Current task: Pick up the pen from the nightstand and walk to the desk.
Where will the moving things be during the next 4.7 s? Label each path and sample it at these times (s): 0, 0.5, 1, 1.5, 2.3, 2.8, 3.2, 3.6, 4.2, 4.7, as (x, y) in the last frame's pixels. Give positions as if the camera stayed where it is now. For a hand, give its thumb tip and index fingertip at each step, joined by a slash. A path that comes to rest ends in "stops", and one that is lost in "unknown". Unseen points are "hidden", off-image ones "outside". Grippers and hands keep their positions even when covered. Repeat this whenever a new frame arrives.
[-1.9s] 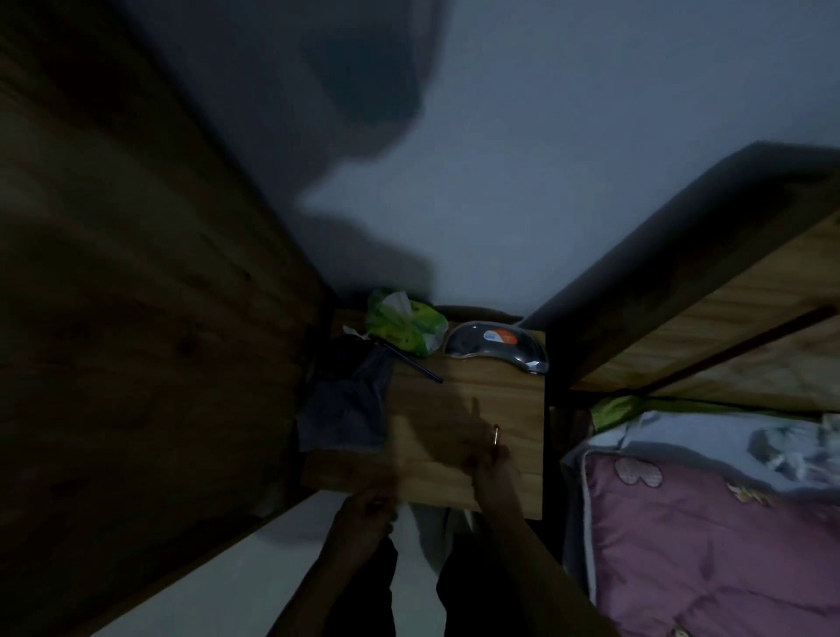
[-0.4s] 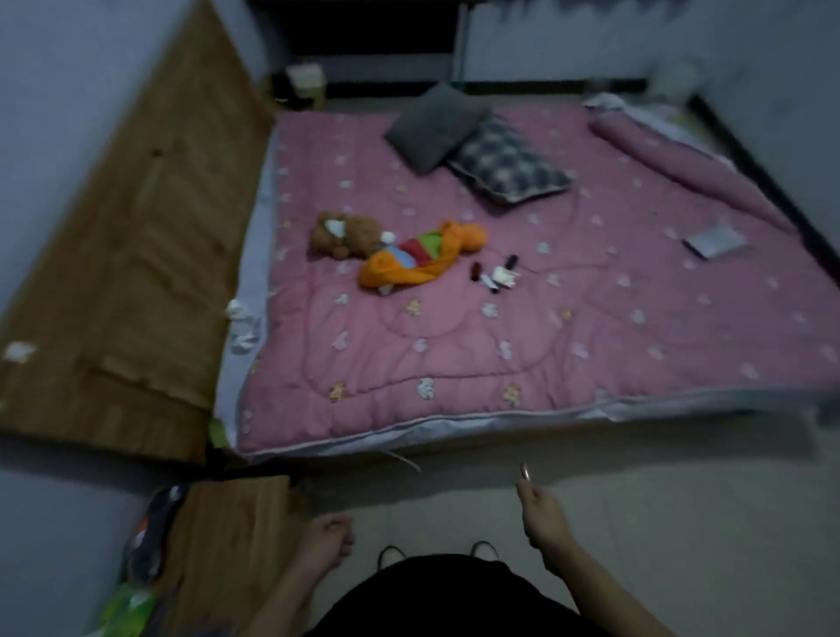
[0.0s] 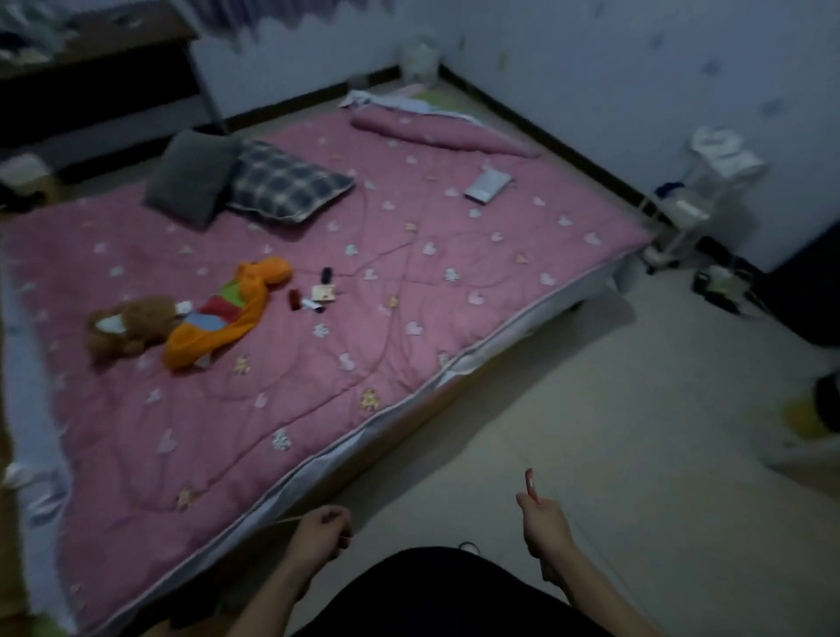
red pen (barrel): (534, 500) (653, 521) (715, 407) (799, 384) (814, 217) (802, 159) (724, 106) (658, 69) (609, 40) (549, 14)
left hand: (344, 519)/(351, 523) (470, 435)/(476, 438) (546, 334)/(556, 335) (654, 258)/(662, 260) (686, 206)/(697, 205) (690, 130)/(697, 127) (653, 124)/(661, 119) (612, 111)/(619, 104) (542, 41)/(546, 36) (509, 32)/(511, 29)
right hand: (521, 504)/(522, 512) (637, 500)/(646, 509) (702, 393)/(713, 396) (785, 378)/(782, 378) (801, 219)/(807, 220) (793, 158)/(795, 164) (719, 111)/(728, 109) (646, 69)/(654, 67) (606, 37)/(604, 49) (547, 12)/(543, 21)

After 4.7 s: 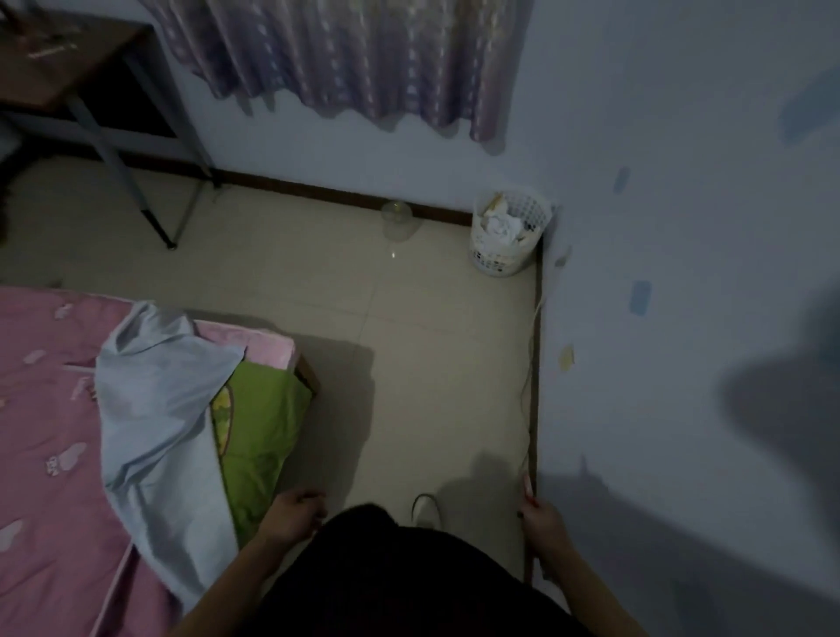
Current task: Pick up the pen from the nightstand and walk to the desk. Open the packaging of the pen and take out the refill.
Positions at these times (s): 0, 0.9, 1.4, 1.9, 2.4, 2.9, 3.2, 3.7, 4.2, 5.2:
red pen (barrel): (532, 506) (474, 226) (417, 143) (316, 100) (265, 72) (164, 50) (98, 39) (24, 33) (12, 29) (18, 14)
left hand: (318, 506)/(326, 504) (326, 231)/(331, 231) (311, 185)/(315, 186) (271, 186)/(276, 186) (167, 109)/(172, 110) (117, 107)/(123, 111) (76, 93)/(81, 96) outside/(4, 33) (8, 30)/(20, 37) (17, 9)/(27, 14)
right hand: (517, 504)/(512, 498) (468, 229)/(469, 235) (413, 149)/(417, 150) (310, 108)/(316, 104) (262, 80)/(268, 80) (164, 57)/(169, 54) (98, 47)/(101, 44) (14, 27)/(17, 37) (3, 23)/(9, 28) (9, 17)/(20, 9)

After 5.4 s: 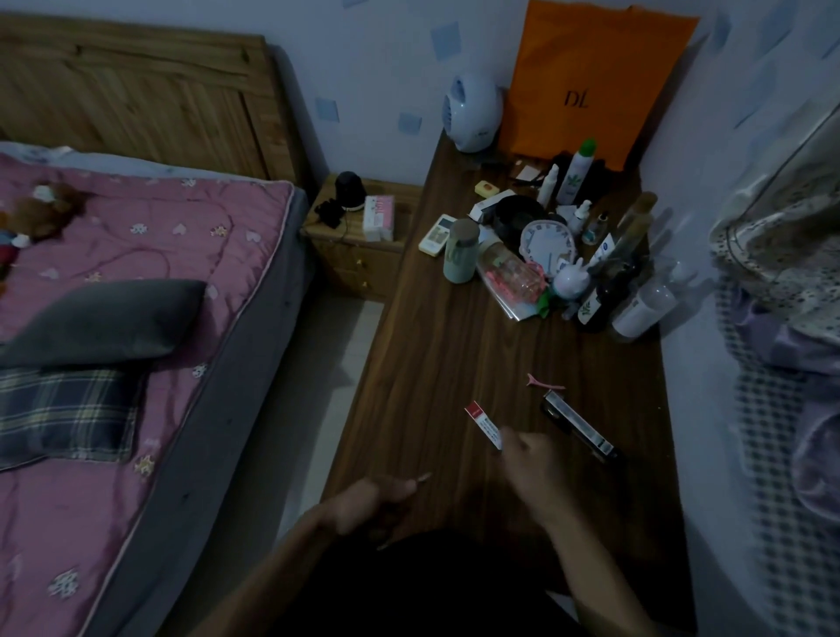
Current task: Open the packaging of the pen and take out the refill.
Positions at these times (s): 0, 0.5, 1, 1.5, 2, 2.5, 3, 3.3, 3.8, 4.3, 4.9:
red pen (barrel): (402, 491) (393, 479) (391, 493) (403, 492) (420, 470) (422, 456) (426, 458) (428, 454) (427, 433) stops
small metal pen tip cone: (424, 478) (412, 463) (407, 476) (419, 472) hidden hidden hidden (445, 437) (446, 414) hidden hidden
left hand: (417, 488)/(404, 510) (401, 470)/(405, 495) (399, 483)/(391, 504) (413, 479)/(415, 489) (427, 460)/(427, 478) (428, 448)/(431, 468) (430, 449)/(428, 468) (432, 448)/(427, 469) (431, 427)/(426, 446) stops
right hand: (493, 434)/(496, 467) (447, 487)/(451, 484) (445, 486)/(450, 481) (455, 490)/(462, 470) (436, 446)/(432, 449) (434, 433)/(430, 433) (436, 433)/(435, 434) (442, 436)/(435, 430) (441, 417)/(440, 416) (438, 417)/(435, 416) (438, 412)/(436, 411)

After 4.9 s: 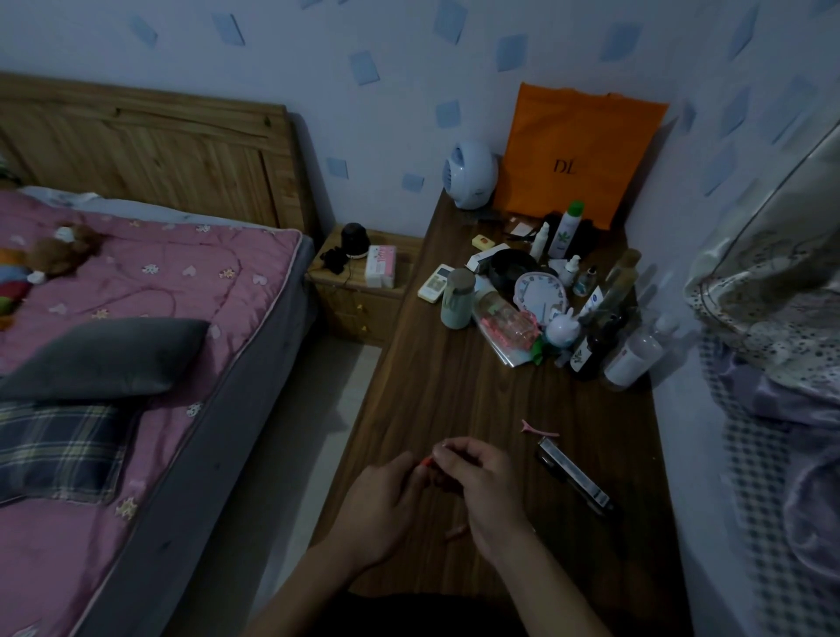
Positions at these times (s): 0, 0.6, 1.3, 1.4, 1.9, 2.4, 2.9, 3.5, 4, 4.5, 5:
red pen (barrel): (419, 469) (421, 472) (410, 476) (403, 478) (388, 488) (383, 499) (386, 493) (414, 481) (407, 498) (384, 502) (377, 498)
thin red pen refill: hidden hidden hidden hidden hidden hidden hidden (429, 478) (433, 487) (459, 507) (452, 530)
left hand: (424, 462)/(420, 481) (426, 466)/(422, 482) (416, 471)/(412, 491) (409, 471)/(407, 490) (395, 477)/(391, 499) (391, 489)/(387, 517) (394, 483)/(396, 507) (418, 475)/(419, 497) (414, 491)/(415, 513) (394, 491)/(397, 511) (388, 485)/(391, 484)
right hand: (431, 450)/(429, 449) (434, 454)/(432, 454) (451, 472)/(448, 464) (449, 483)/(445, 475) (447, 504)/(445, 495) (437, 502)/(439, 502) (439, 506)/(444, 490) (430, 462)/(425, 457) (458, 450)/(448, 450) (475, 452)/(472, 445) (436, 467)/(435, 465)

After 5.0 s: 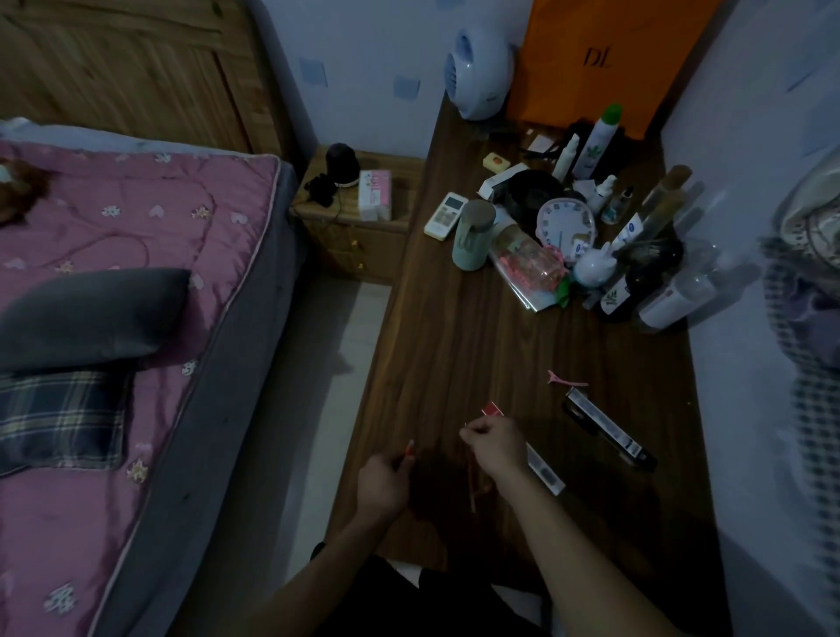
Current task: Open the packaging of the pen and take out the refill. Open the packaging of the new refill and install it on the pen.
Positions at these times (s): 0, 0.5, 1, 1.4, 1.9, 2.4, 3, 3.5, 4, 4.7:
red pen (barrel): (399, 465) (400, 482) stops
thin red pen refill: (471, 477) (454, 481) stops
red and white refill packet: (528, 453) (528, 453) (528, 453) (528, 453) (539, 434) (560, 442) (624, 534) hidden hidden hidden
left hand: (410, 453)/(412, 449) (411, 458)/(403, 457) (412, 458)/(403, 456) (416, 454)/(402, 454) (416, 465)/(417, 473) (452, 478)/(451, 480) (523, 507)/(522, 472) (534, 484)/(504, 496) (562, 516)/(558, 557) (605, 558)/(593, 603)
right hand: (460, 430)/(458, 427) (447, 437)/(450, 434) (441, 437)/(448, 435) (442, 433)/(451, 432) (531, 473)/(538, 459) (542, 475)/(548, 475) (530, 482)/(527, 469) (588, 482)/(554, 459) (621, 519)/(598, 453) (739, 596)/(627, 485)

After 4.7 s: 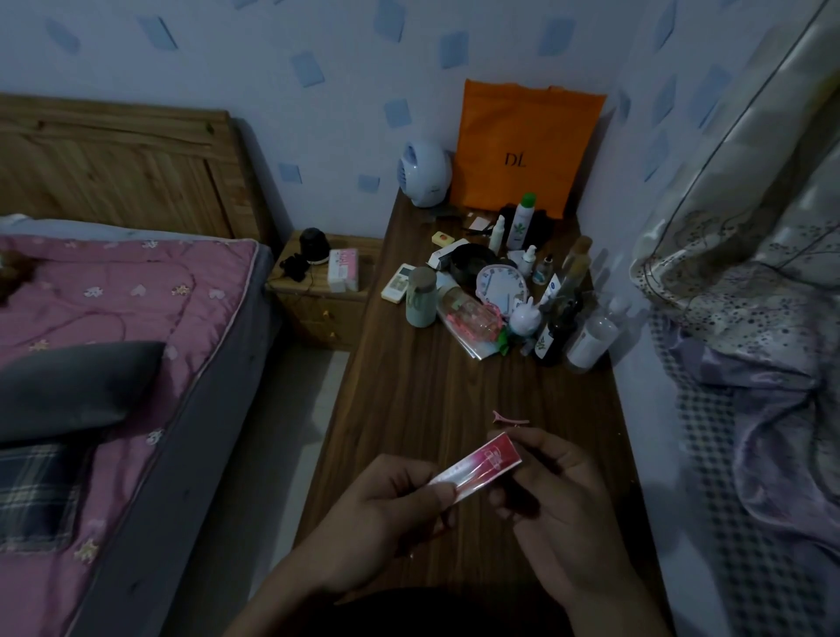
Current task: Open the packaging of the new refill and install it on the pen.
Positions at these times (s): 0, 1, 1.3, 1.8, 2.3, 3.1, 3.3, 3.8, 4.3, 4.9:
red and white refill packet: (457, 481) (446, 477) (456, 464) (450, 499) (449, 512) (410, 452) (398, 447) (437, 440) (439, 424) (381, 430)
left hand: (459, 487)/(455, 525) (460, 508)/(463, 463) (447, 474)/(473, 472) (458, 487)/(479, 516) (462, 497)/(462, 523) (385, 439)/(390, 406) (398, 424)/(413, 426) (456, 417)/(455, 442) (456, 397)/(457, 427) (366, 401)/(387, 419)
right hand: (515, 476)/(482, 442) (504, 449)/(505, 442) (521, 464)/(500, 430) (496, 438)/(507, 408) (506, 463)/(500, 457) (480, 485)/(475, 468) (465, 492)/(456, 472) (457, 472)/(434, 477) (459, 468)/(438, 475) (459, 484)/(457, 468)

